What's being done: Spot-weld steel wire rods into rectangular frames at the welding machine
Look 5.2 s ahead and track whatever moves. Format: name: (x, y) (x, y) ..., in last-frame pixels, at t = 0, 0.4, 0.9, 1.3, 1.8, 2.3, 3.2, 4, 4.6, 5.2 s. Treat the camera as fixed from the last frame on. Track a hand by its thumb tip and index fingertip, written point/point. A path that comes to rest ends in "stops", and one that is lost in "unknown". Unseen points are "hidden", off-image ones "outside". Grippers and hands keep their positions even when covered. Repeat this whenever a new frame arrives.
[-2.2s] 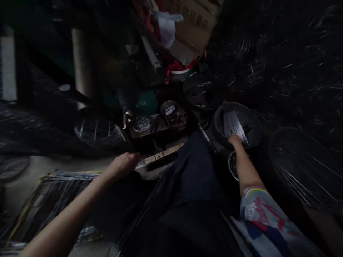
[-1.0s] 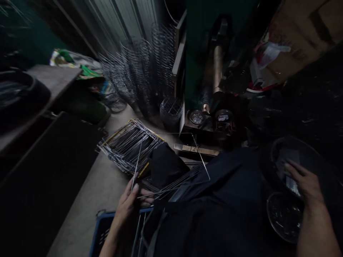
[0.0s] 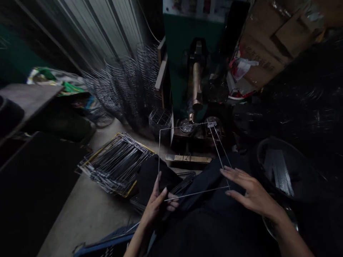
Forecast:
rectangular wire frame: (190, 161) (192, 161) (198, 163) (199, 166) (200, 168) (198, 167) (194, 169) (187, 171) (181, 176) (177, 183)
straight steel rod: (219, 156) (207, 154) (196, 154) (202, 163) (199, 163) (202, 166) (206, 173) (196, 166) (223, 154) (212, 153)
left hand: (170, 188)/(159, 175) (167, 190)/(158, 177) (172, 191)/(163, 177) (172, 198)/(162, 181) (170, 205)/(161, 185) (166, 200)/(159, 182) (162, 178)/(163, 164) (195, 187)/(189, 177) (164, 195)/(161, 183) (164, 223)/(152, 211)
right hand: (229, 191)/(221, 171) (215, 186)/(209, 170) (205, 192)/(199, 175) (208, 203)/(202, 183) (211, 212)/(202, 191) (210, 208)/(203, 189) (213, 218)/(207, 196) (193, 192)/(191, 180) (217, 170)/(218, 159) (209, 175)/(209, 165)

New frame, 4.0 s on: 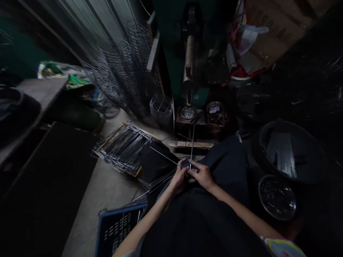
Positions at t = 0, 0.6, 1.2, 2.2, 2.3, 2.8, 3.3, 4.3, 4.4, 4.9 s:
rectangular wire frame: (183, 153) (175, 157) (172, 163) (188, 156) (189, 154) (191, 147) (192, 144) stops
straight steel rod: (192, 148) (217, 136) (207, 136) (193, 140) (187, 145) (190, 139) (193, 138) (196, 141) stops
left hand: (190, 167)/(186, 159) (160, 172)/(158, 163) (159, 194)/(151, 186) (171, 180)/(166, 167) (171, 179)/(167, 166) (169, 171)/(167, 157) (172, 168)/(169, 154) (170, 172)/(169, 156) (170, 171)/(169, 156) (169, 169)/(169, 155)
right hand: (188, 171)/(188, 161) (211, 151)/(213, 141) (203, 157)/(204, 147) (196, 159)/(192, 149) (194, 164)/(189, 153) (201, 171)/(195, 160) (202, 173)/(195, 161) (208, 179)/(198, 168) (207, 178)/(198, 167) (206, 176)/(197, 163)

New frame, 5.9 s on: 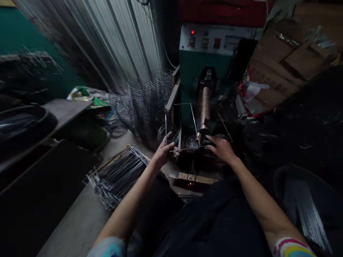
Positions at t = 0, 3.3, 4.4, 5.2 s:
rectangular wire frame: (195, 127) (217, 169) (197, 158) (196, 153)
left hand: (175, 144)/(171, 134) (198, 177)/(196, 179) (184, 172)/(188, 173) (185, 167)/(189, 167)
right hand: (207, 146)/(206, 136) outside (201, 154)/(202, 160) (201, 149)/(203, 155)

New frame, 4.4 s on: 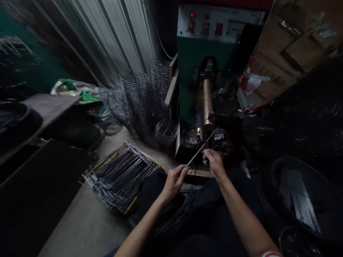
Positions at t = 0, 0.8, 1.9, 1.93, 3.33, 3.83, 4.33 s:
rectangular wire frame: (199, 153) (198, 148) (205, 141) (205, 141) (94, 190) (107, 181) (116, 175)
small metal piece: (204, 151) (203, 144) (208, 139) (208, 139) hidden hidden hidden
left hand: (187, 168)/(190, 169) (188, 163)/(191, 163) (191, 152)/(193, 154) (190, 151)/(193, 154) (71, 192)/(83, 189) unknown
right hand: (204, 150)/(205, 155) (203, 145)/(205, 150) (207, 139)/(210, 145) (207, 139)/(210, 145) (198, 211)/(198, 205) (196, 209)/(196, 205) (196, 210)/(196, 210)

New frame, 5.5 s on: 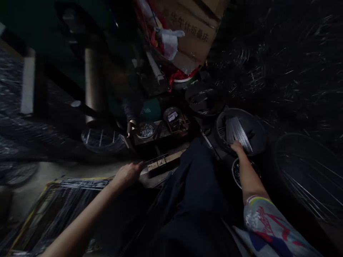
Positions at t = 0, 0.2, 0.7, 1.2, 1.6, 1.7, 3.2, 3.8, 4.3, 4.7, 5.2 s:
rectangular wire frame: (150, 161) (141, 161) (132, 182) (120, 211) (123, 201) (126, 197) (153, 183) (150, 189) (148, 189) (149, 188) (147, 186)
straight steel rod: hidden hidden hidden hidden (187, 147) (184, 152) (149, 183) (151, 187) (149, 187) (150, 187) (149, 183)
left hand: (139, 170)/(143, 170) (151, 169)/(155, 169) outside/(87, 241) outside outside outside/(84, 254) (122, 243)/(117, 219) outside/(110, 233) outside/(107, 234) outside/(109, 233) outside/(104, 234)

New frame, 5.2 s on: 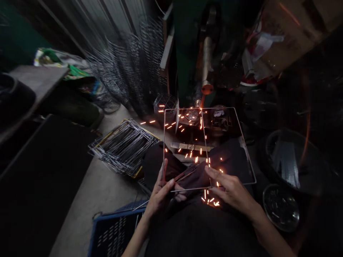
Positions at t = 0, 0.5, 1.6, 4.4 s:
rectangular wire frame: (205, 148) (201, 114) (194, 85) hidden
straight steel rod: (206, 148) (202, 114) (194, 83) hidden
left hand: (174, 180)/(164, 163) (176, 139)/(168, 126) (174, 108)/(165, 100) unknown
right hand: (213, 187)/(206, 168) (206, 144)/(206, 128) (207, 109)/(208, 99) (292, 196)/(288, 198)

